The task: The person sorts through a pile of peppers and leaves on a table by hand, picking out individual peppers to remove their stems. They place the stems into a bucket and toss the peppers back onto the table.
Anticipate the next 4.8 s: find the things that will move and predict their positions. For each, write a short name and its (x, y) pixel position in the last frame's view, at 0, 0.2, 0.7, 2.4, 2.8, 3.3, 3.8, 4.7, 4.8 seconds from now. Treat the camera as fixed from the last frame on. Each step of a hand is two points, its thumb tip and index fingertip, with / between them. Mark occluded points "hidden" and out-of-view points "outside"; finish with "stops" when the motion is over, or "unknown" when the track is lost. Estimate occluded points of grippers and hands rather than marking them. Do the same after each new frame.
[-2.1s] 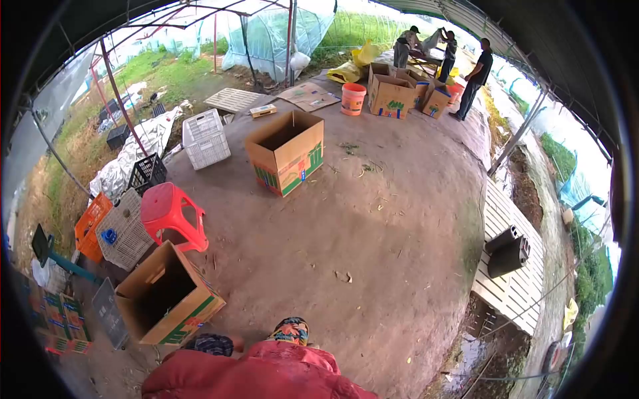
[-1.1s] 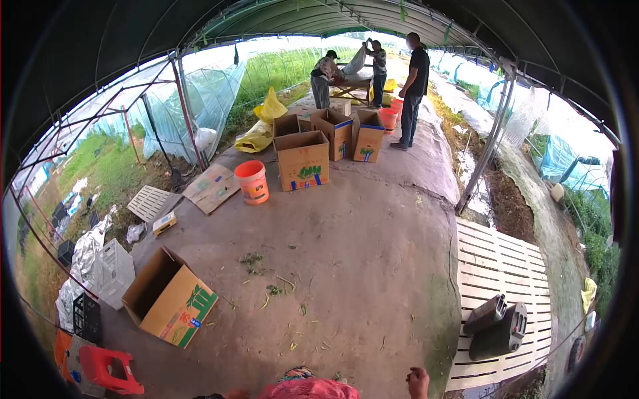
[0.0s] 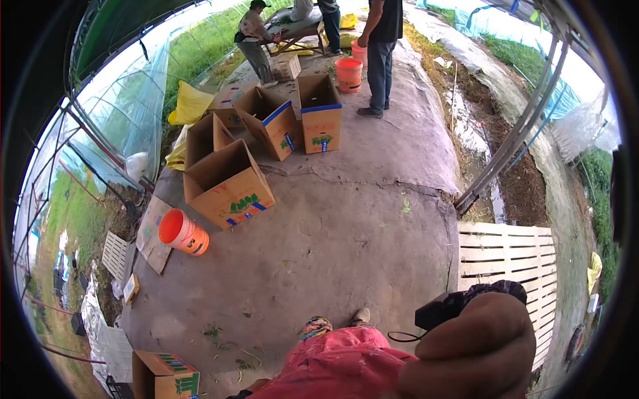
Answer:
left hand: (269, 378)/(269, 377) (287, 368)/(286, 366) (288, 196)/(292, 198) (346, 134)/(346, 136) (333, 102)/(334, 106) (315, 78)/(315, 81) (303, 60)/(303, 63) (291, 56)/(292, 58) (292, 57)/(293, 58)
right hand: outside (397, 156)/(399, 156) (428, 242)/(429, 246) (350, 76)/(349, 79) (344, 64)/(344, 67) (355, 60)/(355, 62) (363, 55)/(363, 57) (343, 42)/(344, 44) (342, 42)/(343, 44)

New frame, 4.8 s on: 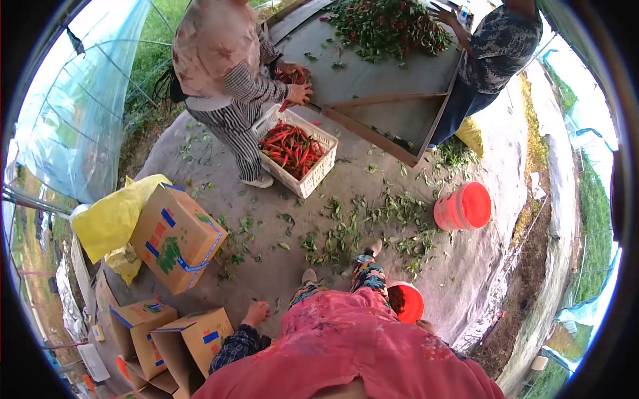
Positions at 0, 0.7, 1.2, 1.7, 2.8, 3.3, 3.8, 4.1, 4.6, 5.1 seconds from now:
left hand: (267, 305)/(271, 306) (371, 219)/(365, 219) (375, 197)/(372, 202) (426, 210)/(426, 213) (411, 177)/(410, 181) (418, 159)/(411, 162) (471, 183)/(468, 190) (480, 168)/(479, 174) (463, 194)/(466, 203) (446, 196)/(448, 200)
right hand: (419, 317)/(417, 317) (464, 222)/(461, 221) (459, 155)/(456, 153) (434, 121)/(430, 120) (467, 127)/(464, 127) (453, 65)/(450, 61) (422, 72)/(415, 67) (423, 75)/(414, 71) (413, 68)/(406, 65) (424, 75)/(414, 71)

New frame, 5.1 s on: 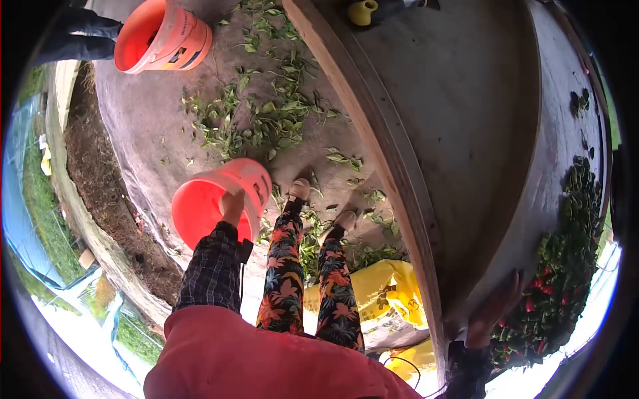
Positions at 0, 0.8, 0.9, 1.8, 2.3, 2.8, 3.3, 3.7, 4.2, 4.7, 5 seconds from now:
empty orange plastic bucket: (221, 204) (281, 193) (288, 198) (331, 231) stops
handful of red peppers: hidden hidden hidden hidden (543, 292) (529, 327) (530, 319) (546, 304) (519, 315) (559, 299) (552, 319)
left hand: (244, 189)/(239, 192) (334, 234)/(334, 227) (331, 243)/(330, 235) (516, 352)/(517, 334) (542, 286)/(550, 279) (524, 280)/(531, 267) (538, 285)/(546, 274) (534, 282)/(542, 274) (569, 275)/(564, 271) (544, 293)/(549, 284) (542, 284)/(545, 278)
right hand: (501, 290)/(518, 273) (494, 292)/(515, 273) (496, 292)/(517, 274) (481, 329)/(490, 322) (530, 311)/(532, 309) (526, 330)/(526, 324) (525, 322)/(537, 309) (540, 317)/(546, 309) (511, 321)/(522, 314) (551, 311)/(561, 302) (549, 293)/(557, 284)

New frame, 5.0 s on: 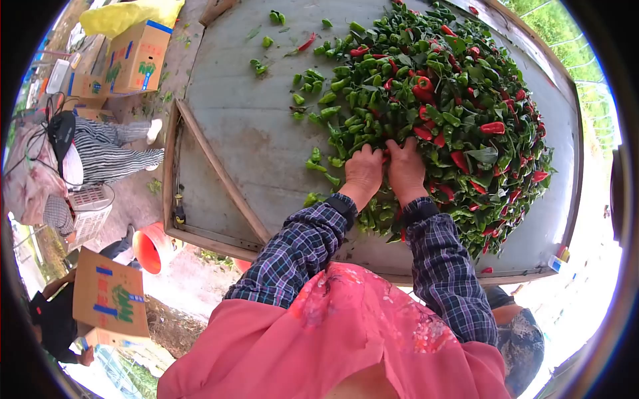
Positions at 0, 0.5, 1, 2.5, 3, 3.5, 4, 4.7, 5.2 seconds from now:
handful of red peppers: (375, 171) (357, 189) hidden (370, 220) (354, 213) (269, 289) hidden hidden hidden
handful of red peppers: (410, 175) (435, 208) (429, 245) hidden (407, 233) (401, 253) hidden hidden hidden
left hand: (381, 163)/(377, 158) (367, 183)/(367, 181) (401, 214)/(406, 208) (365, 216)/(370, 212) (359, 221)/(360, 212) (272, 288)/(276, 284) (243, 286)/(237, 281) (267, 265)/(256, 255) (353, 214)/(353, 203)
right hand: (395, 159)/(390, 147) (438, 215)/(442, 201) (425, 244)/(429, 237) (429, 244)/(430, 239) (411, 237)/(414, 230) (396, 249)/(398, 239) (252, 296)/(245, 283) (414, 208)/(417, 188) (409, 233)/(414, 222)

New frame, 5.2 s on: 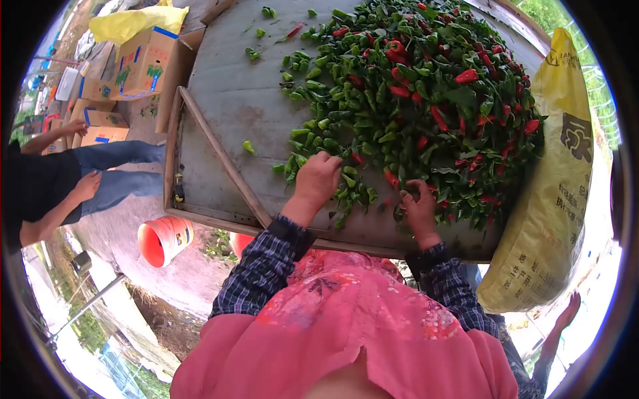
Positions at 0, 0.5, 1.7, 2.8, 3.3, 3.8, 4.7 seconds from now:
handful of red peppers: hidden hidden hidden (364, 158) (363, 169) (362, 181) (394, 221)
handful of red peppers: hidden hidden hidden (447, 230) (440, 218) (433, 207) (432, 236)
left hand: (338, 172)/(338, 161) (332, 152)/(332, 145) (377, 189)/(373, 181) (375, 142)/(378, 141) (426, 147)/(422, 135) (365, 171)/(370, 172) (405, 218)/(403, 216)
right hand: (401, 194)/(405, 183) (417, 200)/(420, 197) (411, 221)/(411, 215) (445, 222)/(442, 219) (398, 217)/(400, 212) (428, 209)/(438, 199) (430, 240)/(433, 226)

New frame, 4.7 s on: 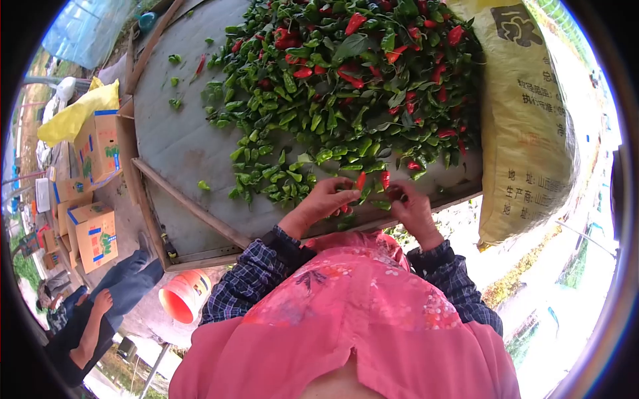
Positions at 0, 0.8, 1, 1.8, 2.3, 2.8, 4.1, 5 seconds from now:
handful of red peppers: (349, 197) (386, 172) (310, 205) hidden hidden hidden hidden hidden
handful of red peppers: (397, 195) (420, 170) (362, 154) hidden hidden hidden hidden hidden
small red pepper: hidden hidden hidden hidden hidden hidden (218, 88) (203, 91)
orange-red pepper: hidden hidden hidden hidden (276, 50) (276, 50) (276, 50) (268, 82)
left hand: (357, 189)/(359, 187) (382, 179)/(379, 175) (309, 215)/(312, 203) (215, 265)/(203, 263) (197, 147)/(190, 139) (208, 118)/(205, 114) (221, 92)/(218, 90) (205, 85)/(209, 85)
right hand: (397, 199)/(394, 184) (417, 159)/(416, 155) (354, 142)/(348, 135) (250, 150)/(236, 132) (232, 147)/(219, 130) (232, 99)/(226, 94) (266, 70)/(273, 68) (265, 83)/(269, 77)

